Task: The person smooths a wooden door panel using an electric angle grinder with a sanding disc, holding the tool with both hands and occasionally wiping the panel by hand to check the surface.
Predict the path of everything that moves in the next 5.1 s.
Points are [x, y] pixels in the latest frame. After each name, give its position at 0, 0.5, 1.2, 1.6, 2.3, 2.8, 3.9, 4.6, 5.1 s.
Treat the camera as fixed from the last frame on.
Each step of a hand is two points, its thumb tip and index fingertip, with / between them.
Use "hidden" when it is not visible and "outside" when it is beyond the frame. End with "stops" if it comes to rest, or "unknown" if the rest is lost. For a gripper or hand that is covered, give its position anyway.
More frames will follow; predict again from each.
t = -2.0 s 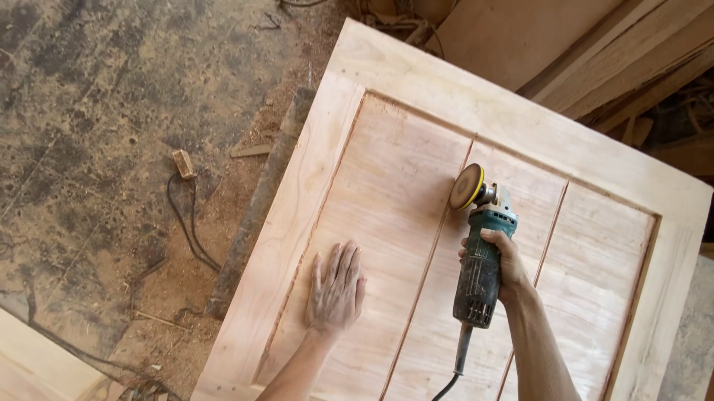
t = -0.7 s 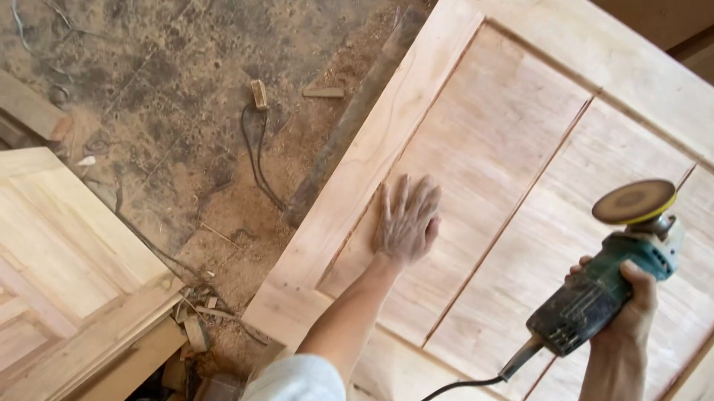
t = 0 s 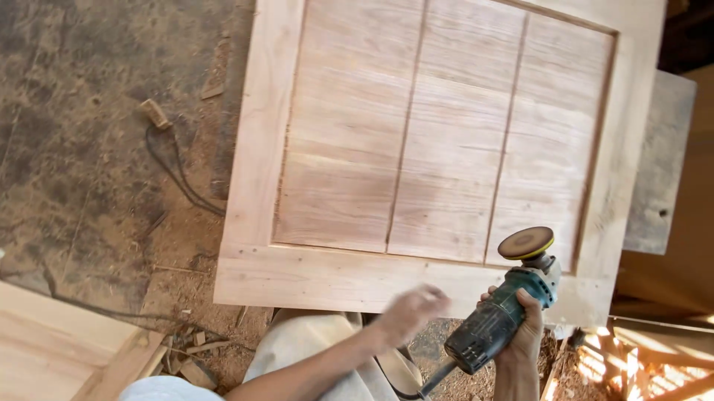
teal angle grinder with sanding disc: [510, 301] [568, 339] [595, 340] [590, 321] [616, 272] [615, 265] [628, 255] [635, 239] [639, 227]
left hand: [451, 300]/[445, 297] [550, 395]/[522, 358] [614, 341]/[582, 352] [626, 310]/[596, 318] [648, 261]/[615, 277] [648, 252]/[610, 265] [666, 239]/[629, 256] [669, 222]/[636, 243] [673, 212]/[640, 234]
right hand: [517, 292]/[502, 284] [586, 342]/[563, 318] [595, 334]/[596, 334] [577, 316]/[580, 318] [609, 264]/[606, 268] [604, 260]/[607, 260] [617, 254]/[611, 259] [620, 238]/[621, 241] [625, 227]/[627, 227]

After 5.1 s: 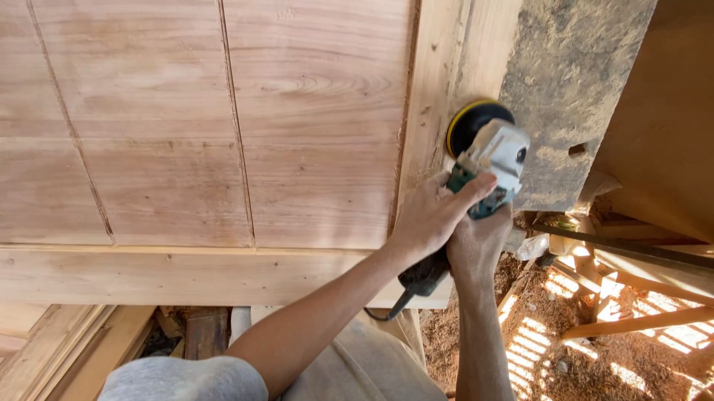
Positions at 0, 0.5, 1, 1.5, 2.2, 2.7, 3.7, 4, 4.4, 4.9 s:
teal angle grinder with sanding disc: [466, 198] [466, 193] [477, 174] [474, 169] [491, 137] [486, 135] [446, 257] [434, 247] [434, 243] [437, 218]
left hand: [484, 188]/[475, 205] [485, 177]/[478, 198] [497, 151]/[483, 184] [494, 151]/[488, 178] [516, 109]/[496, 155] [507, 111]/[489, 154] [462, 259]/[444, 267] [440, 246]/[432, 254] [438, 240]/[435, 251] [444, 208]/[438, 230]
right hand: [452, 195]/[470, 190] [454, 188]/[473, 181] [466, 171]/[483, 164] [464, 170]/[484, 164] [476, 131]/[494, 131] [467, 128]/[482, 120] [437, 258]/[445, 259] [420, 243]/[435, 238] [412, 237]/[432, 235] [421, 211]/[428, 215]

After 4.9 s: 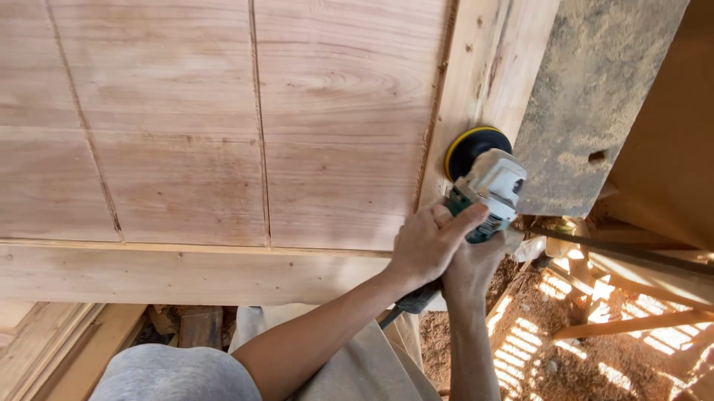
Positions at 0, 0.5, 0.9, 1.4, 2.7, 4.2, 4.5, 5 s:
teal angle grinder with sanding disc: [465, 219] [479, 193] [478, 207] [478, 209] [491, 133] [454, 223] [428, 248] [450, 234]
left hand: [479, 211]/[465, 232] [502, 175]/[481, 207] [496, 190]/[479, 212] [490, 198]/[472, 223] [512, 99]/[476, 148] [472, 210]/[443, 238] [435, 243]/[425, 263] [465, 227]/[439, 250]
right hand: [447, 212]/[452, 216] [465, 183]/[478, 183] [461, 194]/[475, 189] [461, 200]/[466, 205] [474, 112]/[488, 118] [441, 211]/[450, 218] [416, 236]/[432, 238] [435, 223]/[441, 231]

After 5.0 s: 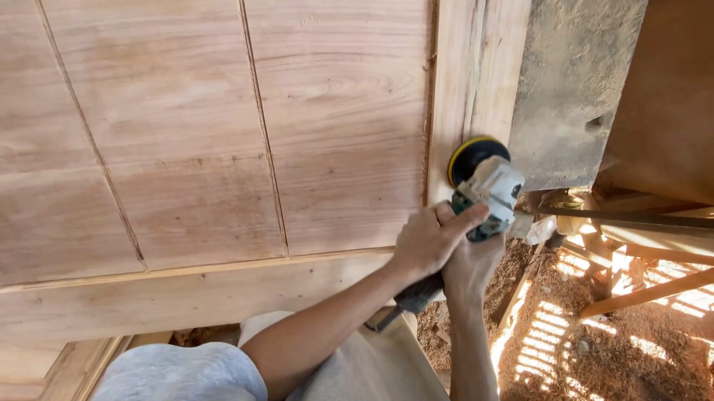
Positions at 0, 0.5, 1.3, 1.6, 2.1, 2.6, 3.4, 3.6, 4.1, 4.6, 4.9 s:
teal angle grinder with sanding disc: [463, 223] [445, 247] [455, 243] [459, 283] [470, 212] [516, 74] [473, 239] [504, 165] [514, 104] outside outside
left hand: [477, 213]/[454, 241] [458, 238]/[440, 268] [461, 233]/[447, 253] [473, 287]/[442, 309] [485, 197]/[470, 223] [542, 19]/[535, 67] [494, 230]/[474, 256] [532, 140]/[499, 177] [544, 60]/[514, 115] outside outside
right hand: [448, 214]/[454, 222] [430, 238]/[445, 232] [435, 241]/[452, 240] [438, 287]/[455, 286] [451, 204]/[463, 217] [506, 45]/[516, 62] [460, 237]/[465, 247] [488, 147]/[493, 160] [499, 83]/[500, 102] outside outside

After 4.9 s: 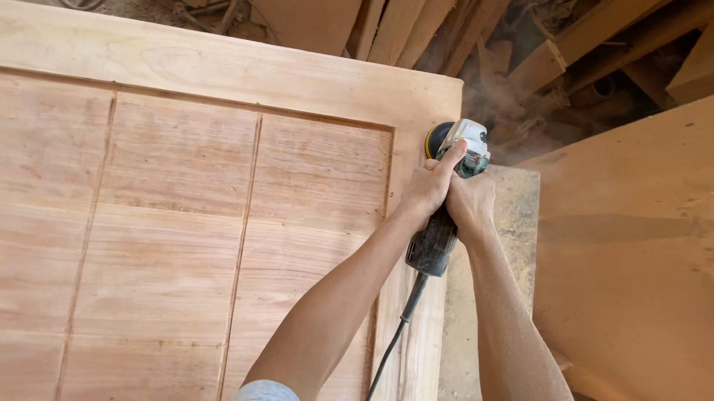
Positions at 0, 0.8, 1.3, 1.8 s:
teal angle grinder with sanding disc: [451, 192] [425, 188] [426, 205] [416, 179]
left hand: [462, 144]/[455, 176] [432, 142]/[428, 170] [434, 162]/[435, 200] [415, 131]/[420, 161]
right hand: [435, 165]/[450, 185] [405, 160]/[419, 174] [411, 179]/[424, 195] [406, 148]/[421, 162]

